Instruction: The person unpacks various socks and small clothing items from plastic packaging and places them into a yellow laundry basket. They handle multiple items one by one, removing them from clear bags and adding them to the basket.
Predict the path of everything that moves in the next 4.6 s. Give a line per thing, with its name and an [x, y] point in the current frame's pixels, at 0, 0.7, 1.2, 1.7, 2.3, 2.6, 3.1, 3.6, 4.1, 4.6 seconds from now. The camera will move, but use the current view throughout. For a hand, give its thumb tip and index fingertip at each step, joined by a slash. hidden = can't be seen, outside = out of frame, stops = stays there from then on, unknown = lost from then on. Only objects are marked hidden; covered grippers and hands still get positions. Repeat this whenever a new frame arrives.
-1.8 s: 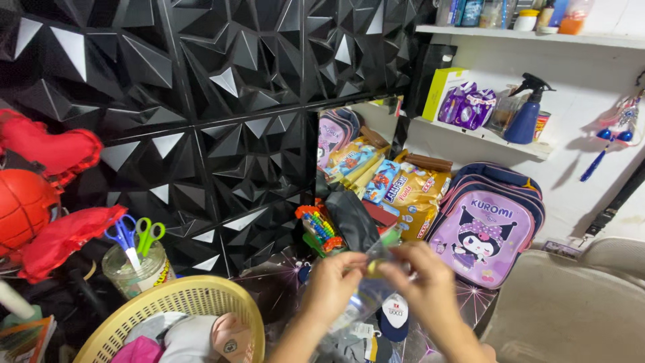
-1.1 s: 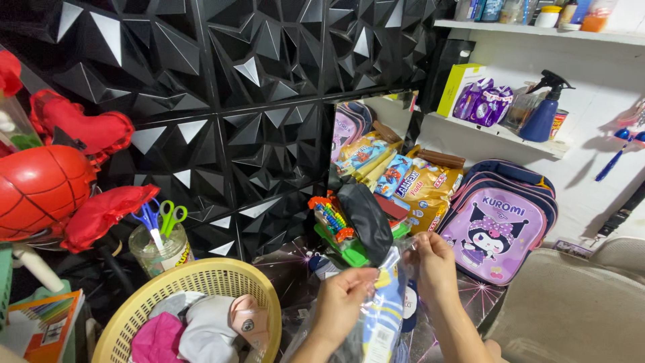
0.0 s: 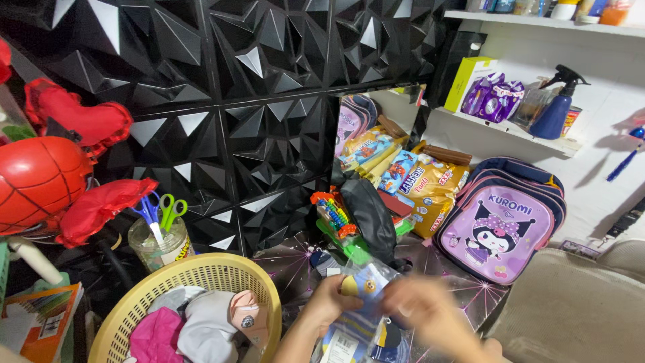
light blue socks with yellow stripes: [358, 315] [364, 322] [407, 248] [399, 235] [357, 306] [364, 312] [352, 294] [346, 300] [394, 286] [289, 296]
clear plastic sock bag: [356, 313] [353, 328] [357, 304] [324, 286] hidden hidden hidden hidden hidden hidden
white cardboard sock tag: [341, 348] [334, 350] [382, 269] [384, 268] [360, 292] [347, 309] [331, 280] [318, 291] [341, 312] hidden
left hand: [363, 306]/[365, 289] [368, 319]/[374, 297] [355, 320]/[350, 301] [369, 270]/[365, 252] [361, 293]/[364, 278] [348, 304]/[349, 285] [340, 301]/[324, 277] [319, 293]/[316, 297] [319, 295]/[320, 285] [343, 357]/[328, 329]
right hand: [394, 298]/[388, 298] [394, 293]/[383, 278] [435, 237]/[427, 234] [430, 218]/[420, 214] [385, 300]/[377, 266] [370, 317]/[364, 289] [346, 302]/[345, 297] [353, 300]/[346, 300] [394, 280]/[389, 278] [271, 271]/[271, 267]

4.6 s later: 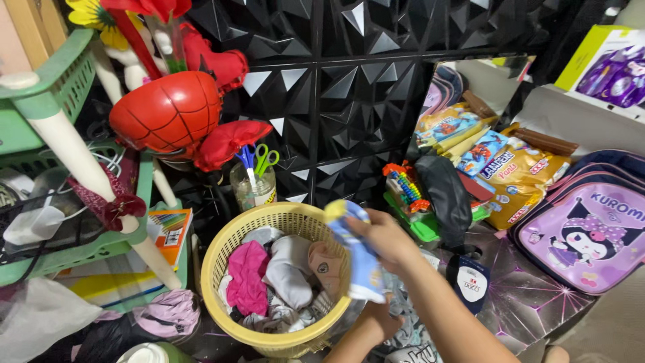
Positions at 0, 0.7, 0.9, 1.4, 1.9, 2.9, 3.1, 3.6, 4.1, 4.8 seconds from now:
light blue socks with yellow stripes: [358, 252] [296, 267] stops
dark gray socks with yellow and white stripes: [437, 314] [437, 314] [437, 316] [471, 298] [473, 292] [421, 299] [436, 301] stops
navy socks with round white label: [470, 283] [470, 283] [470, 283] [470, 283] [470, 283] [475, 274] [447, 262] [423, 262] [433, 271] [433, 271]
gray-lavender socks with cartoon patch: hidden [398, 243] [398, 243] [398, 243] [398, 243] [398, 243] [398, 243] [398, 243] [418, 258] [448, 255]
clear plastic sock bag: hidden [404, 246] [404, 246] [404, 246] [404, 246] [404, 246] [404, 246] [404, 246] [428, 258] [462, 257]
white cardboard sock tag: hidden [422, 258] [422, 258] [422, 258] [422, 258] [422, 258] [422, 258] [422, 258] [452, 272] [489, 272]
left hand: [401, 318]/[388, 291] [399, 307]/[390, 289] [413, 311]/[403, 294] [424, 301]/[416, 283] [429, 293]/[423, 275] [409, 308]/[403, 296] [405, 294]/[401, 287] [397, 286]/[396, 281] [377, 255]/[382, 255] [409, 250]/[401, 245]
right hand: [351, 222]/[349, 220] [444, 301]/[453, 295] [439, 313]/[449, 314] [494, 284]/[491, 285] [515, 294]/[514, 289] [468, 293]/[468, 288] [458, 300]/[460, 294] [417, 269]/[415, 266] [466, 289]/[469, 284] [519, 281]/[510, 277]

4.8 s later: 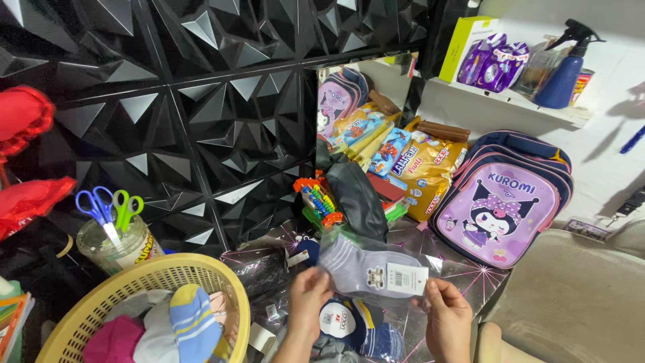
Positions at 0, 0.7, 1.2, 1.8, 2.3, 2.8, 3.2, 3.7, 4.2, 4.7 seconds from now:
gray-lavender socks with cartoon patch: [365, 270] [380, 272] [348, 281] [362, 301] [350, 300] [378, 318] [447, 291] [377, 284] [359, 281] [341, 274]
clear plastic sock bag: [375, 272] [380, 272] [355, 284] [368, 301] [355, 297] [368, 316] [328, 280] [304, 290] stops
white cardboard sock tag: [406, 279] [379, 288] [373, 294] [367, 300] [390, 307] [412, 314] [467, 296] [401, 289] [386, 282] [365, 276]
left hand: [324, 275]/[317, 269] [383, 302]/[378, 294] [374, 306]/[366, 304] [354, 306]/[348, 308] [394, 325]/[385, 325] [339, 338]/[339, 285] [308, 302]/[293, 263] [374, 286]/[393, 286] [359, 286]/[364, 285] [336, 272]/[349, 268]
right hand: [432, 284]/[425, 281] [387, 295]/[382, 290] [382, 300]/[385, 296] [391, 299]/[392, 284] [391, 315]/[385, 306] [424, 305]/[416, 297] [483, 289]/[470, 283] [416, 286]/[413, 274] [381, 292]/[388, 275] [399, 289]/[392, 277]

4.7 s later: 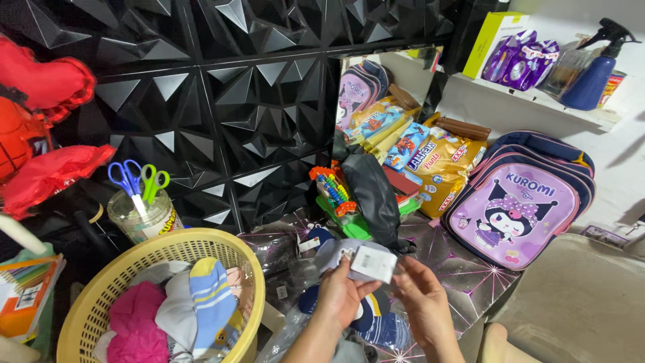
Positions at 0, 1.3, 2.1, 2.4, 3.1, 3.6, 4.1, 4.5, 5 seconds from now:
light blue socks with yellow stripes: [212, 299] [212, 299] [212, 299] [212, 299] [221, 303] [221, 269] [221, 274] [221, 277] [222, 280]
gray-lavender socks with cartoon patch: [351, 259] [348, 262] [224, 256] [198, 284] [183, 318] [176, 311] [193, 315] [226, 304] [242, 291]
white cardboard sock tag: [374, 263] [376, 289] [267, 249] [210, 261] [171, 270] [148, 266] [165, 261] [218, 248] [240, 242]
left hand: [346, 257]/[359, 255] [342, 259]/[341, 246] [185, 272]/[165, 243] [186, 306]/[155, 265] [173, 286]/[169, 274] [151, 283]/[156, 269] [186, 277]/[196, 265] [218, 277]/[229, 265] [247, 270]/[256, 269]
right hand: [407, 278]/[401, 266] [375, 293]/[378, 278] [280, 250]/[283, 227] [214, 250]/[204, 240] [227, 283]/[227, 275] [236, 244]/[236, 238] [177, 285]/[170, 259] [230, 246]/[237, 252] [255, 238]/[256, 249]

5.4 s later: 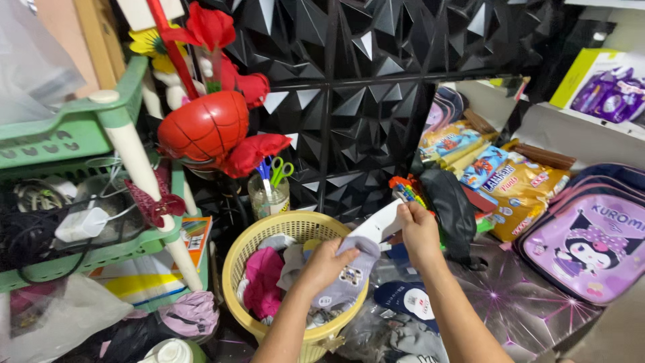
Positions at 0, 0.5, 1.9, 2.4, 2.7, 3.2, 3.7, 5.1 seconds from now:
gray-lavender socks with cartoon patch: [349, 272] [398, 258] [313, 270] stops
white cardboard sock tag: [379, 223] [417, 224] [355, 278] [355, 278] hidden hidden hidden hidden
lilac and pink socks: hidden hidden hidden [411, 269] [426, 281] [448, 284] [437, 278] [419, 252]
clear plastic sock bag: hidden hidden hidden [409, 267] [420, 279] [444, 279] [432, 281] [414, 253]
left hand: [358, 253]/[355, 244] [393, 265]/[397, 251] [410, 285]/[400, 256] [401, 298]/[393, 274] [406, 299]/[396, 276] [407, 254]/[410, 250] [387, 238]/[389, 239] [430, 271]/[440, 273]
right hand: [402, 207]/[393, 215] [411, 227]/[405, 229] [414, 288]/[434, 276] [427, 288]/[437, 282] [456, 282]/[459, 284] [498, 305]/[491, 302] [499, 315]/[491, 298] [450, 311]/[459, 292]

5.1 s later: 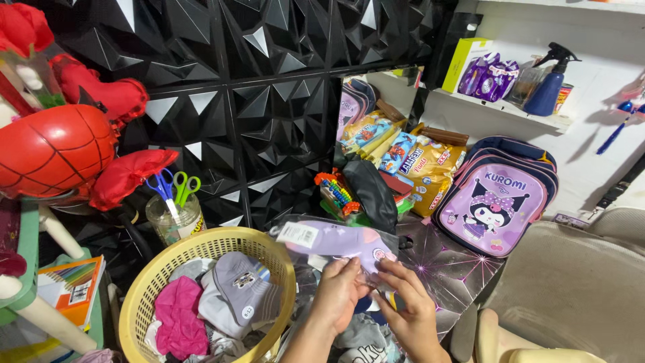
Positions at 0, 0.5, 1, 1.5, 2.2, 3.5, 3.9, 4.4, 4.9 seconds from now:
lilac and pink socks: [341, 243] [331, 241] [339, 241] [332, 238] [306, 247] [447, 244] [406, 247] [373, 290] [380, 280]
clear plastic sock bag: [337, 245] [323, 246] [331, 242] [327, 238] [318, 248] hidden hidden hidden hidden
left hand: [355, 259]/[364, 258] [361, 263]/[371, 271] [364, 270]/[369, 279] [348, 263]/[354, 276] [322, 252]/[331, 247] [344, 260]/[355, 289] [375, 268]/[370, 248] [356, 277]/[356, 258] [375, 272]/[353, 246]
right hand: [374, 295]/[379, 275] [371, 278]/[373, 268] [409, 248]/[400, 249] [381, 252]/[390, 237] [392, 249]/[390, 245] [491, 232]/[475, 222] [445, 232]/[438, 223] [363, 297]/[353, 270] [376, 267]/[372, 260]

